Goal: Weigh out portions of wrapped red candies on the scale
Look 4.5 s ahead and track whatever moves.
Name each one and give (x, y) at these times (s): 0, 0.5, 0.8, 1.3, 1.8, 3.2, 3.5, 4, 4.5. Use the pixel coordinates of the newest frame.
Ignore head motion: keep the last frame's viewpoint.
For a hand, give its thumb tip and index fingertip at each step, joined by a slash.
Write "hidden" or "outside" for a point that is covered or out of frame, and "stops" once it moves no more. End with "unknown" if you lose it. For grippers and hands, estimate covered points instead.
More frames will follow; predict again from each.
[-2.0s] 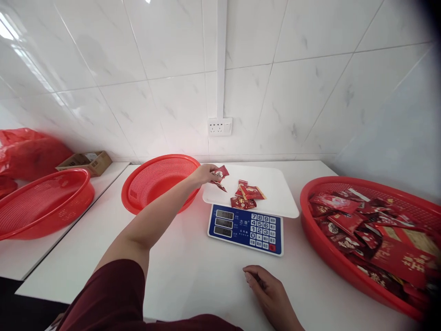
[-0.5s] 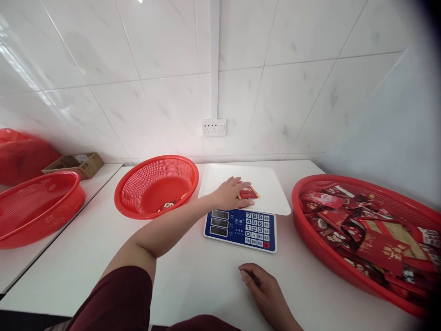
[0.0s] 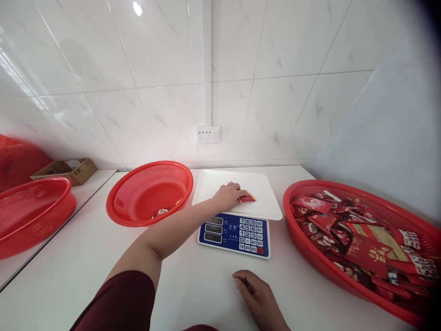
bunch of red and gold wrapped candies: (245, 197) (215, 174) (162, 188) (147, 200) stops
dark red wrapped candy: hidden hidden hidden hidden hidden (385, 210) (303, 191) (244, 188) (232, 203)
left hand: (242, 199)/(248, 196) (211, 177)/(217, 172) (162, 181)/(165, 173) (187, 201)/(188, 188) (226, 242)/(237, 229) (216, 240)/(227, 224) (219, 246)/(231, 229) (215, 241)/(226, 223) (212, 236)/(222, 218)
right hand: (236, 279)/(231, 280) (236, 279)/(232, 280) (235, 281)/(231, 281) (256, 271)/(249, 270) (335, 254)/(315, 230) (354, 208)/(363, 204) (288, 190)/(293, 187) (238, 184)/(239, 181) (231, 203)/(228, 190)

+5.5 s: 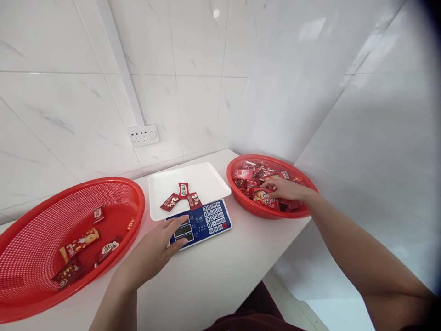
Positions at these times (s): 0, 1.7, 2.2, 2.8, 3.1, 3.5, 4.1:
pinkish red candy packet: hidden hidden hidden (225, 164) (196, 191) stops
left hand: (185, 235)/(187, 216) (184, 236)/(187, 216) (184, 237)/(187, 217) (179, 236)/(182, 220) (177, 229)/(174, 207) (187, 229)/(183, 209) (182, 225)/(180, 206)
right hand: (265, 195)/(261, 188) (266, 168)/(266, 173) unknown

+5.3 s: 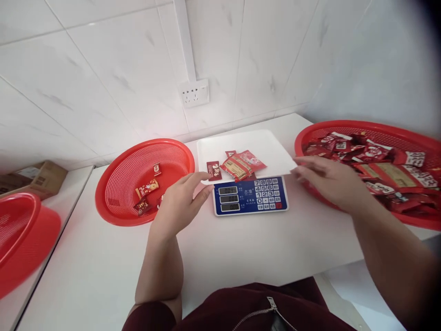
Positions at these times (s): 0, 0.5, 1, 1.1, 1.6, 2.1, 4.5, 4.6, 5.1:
red and gold candy packet: (236, 166) (236, 166) (236, 166) (236, 166) (232, 160) (232, 157) (227, 157) stops
left hand: (211, 186)/(211, 180) (203, 273)/(232, 238) (232, 189)/(232, 178) (242, 184)/(237, 165) (234, 169)/(228, 147) (238, 160)/(235, 149) (302, 226)/(304, 205) (299, 228)/(303, 209) (281, 226)/(284, 211)

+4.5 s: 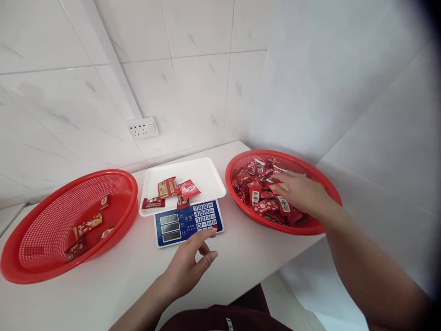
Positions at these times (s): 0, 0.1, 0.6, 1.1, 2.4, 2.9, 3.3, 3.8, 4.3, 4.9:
red perforated plastic basket: (71, 225) (71, 225) (71, 225) (71, 225) (71, 225) (71, 225) outside (58, 237) (77, 225) (77, 225)
red and gold candy packet: (167, 188) (167, 188) (167, 188) (167, 188) (167, 188) (167, 188) (167, 188) (167, 188) (168, 189) (143, 182)
red and white patterned candy packet: hidden hidden (272, 165) hidden (198, 182) stops
left hand: (212, 253)/(216, 232) (210, 255)/(215, 236) (198, 255)/(204, 239) (189, 246)/(193, 231) (176, 272)/(178, 276) (189, 278)/(191, 280) (88, 239)/(81, 231) (129, 228)/(121, 218) (168, 201)/(165, 184) (149, 189)/(143, 173)
right hand: (275, 184)/(272, 179) (267, 182)/(264, 179) (266, 172)/(268, 170) unknown

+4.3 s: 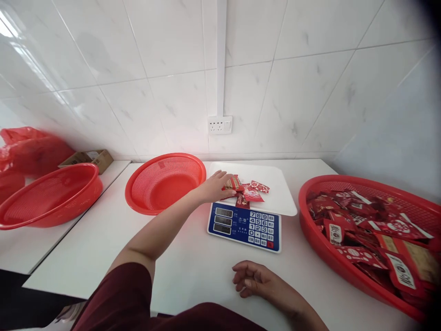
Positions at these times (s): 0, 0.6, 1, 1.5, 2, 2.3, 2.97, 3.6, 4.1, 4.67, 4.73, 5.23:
red perforated plastic basket: (165, 183) (165, 183) (165, 183) (165, 183) (165, 183) (165, 183) (165, 183) (165, 183) (165, 183) (158, 182) (158, 180) (155, 174)
dark red candy with white lettering: (225, 192) (225, 192) (233, 193) (149, 193) stops
pinkish red candy packet: (252, 195) (252, 195) (252, 195) (252, 195) (252, 191) (221, 175) (164, 188) stops
red and gold candy packet: (232, 182) (212, 168) (181, 184) stops
red and white patterned candy packet: (260, 187) (260, 187) (260, 187) (260, 187) (260, 187) (260, 187) (269, 186) (233, 197) (200, 192) (166, 187) stops
left hand: (232, 192)/(231, 177) (217, 176)/(215, 160) (231, 197)/(235, 193) (244, 198)/(245, 185) (242, 196)/(252, 196) (214, 174)/(222, 176) (264, 189)/(270, 187) (237, 201)/(238, 192) (224, 195)/(234, 191) (163, 205)/(166, 199) (155, 205)/(156, 197) (202, 201)/(205, 185)
right hand: (245, 282)/(234, 272) (246, 283)/(234, 271) (245, 281)/(234, 271) (245, 283)/(233, 271) (247, 283)/(234, 270) (247, 283)/(234, 270) (248, 281)/(235, 270) (245, 280)/(234, 270) (244, 279)/(234, 269) (244, 279)/(233, 269) (244, 278)/(234, 268) (279, 272)/(266, 255)

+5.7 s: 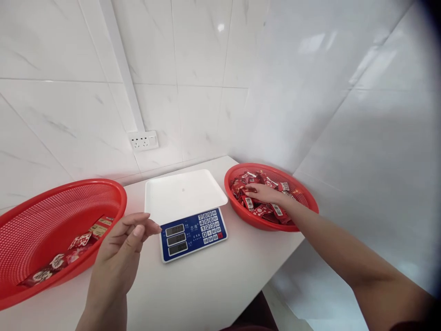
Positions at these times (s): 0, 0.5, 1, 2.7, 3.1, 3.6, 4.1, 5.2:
handful of red and orange wrapped candies: hidden hidden hidden (256, 173) (255, 162) (191, 181) (192, 183) (177, 201)
left hand: (142, 226)/(147, 215) (138, 221)/(142, 214) (150, 224)/(153, 215) (157, 224)/(161, 218) (158, 225)/(161, 219) (146, 226)/(151, 219) (145, 225)/(151, 218) (151, 227)/(155, 218)
right hand: (246, 194)/(243, 190) (250, 194)/(253, 200) (248, 196)/(247, 184) (252, 180)/(252, 177) (246, 167)/(248, 163) (191, 187)/(192, 181) (192, 192)/(192, 185) (243, 199)/(235, 185)

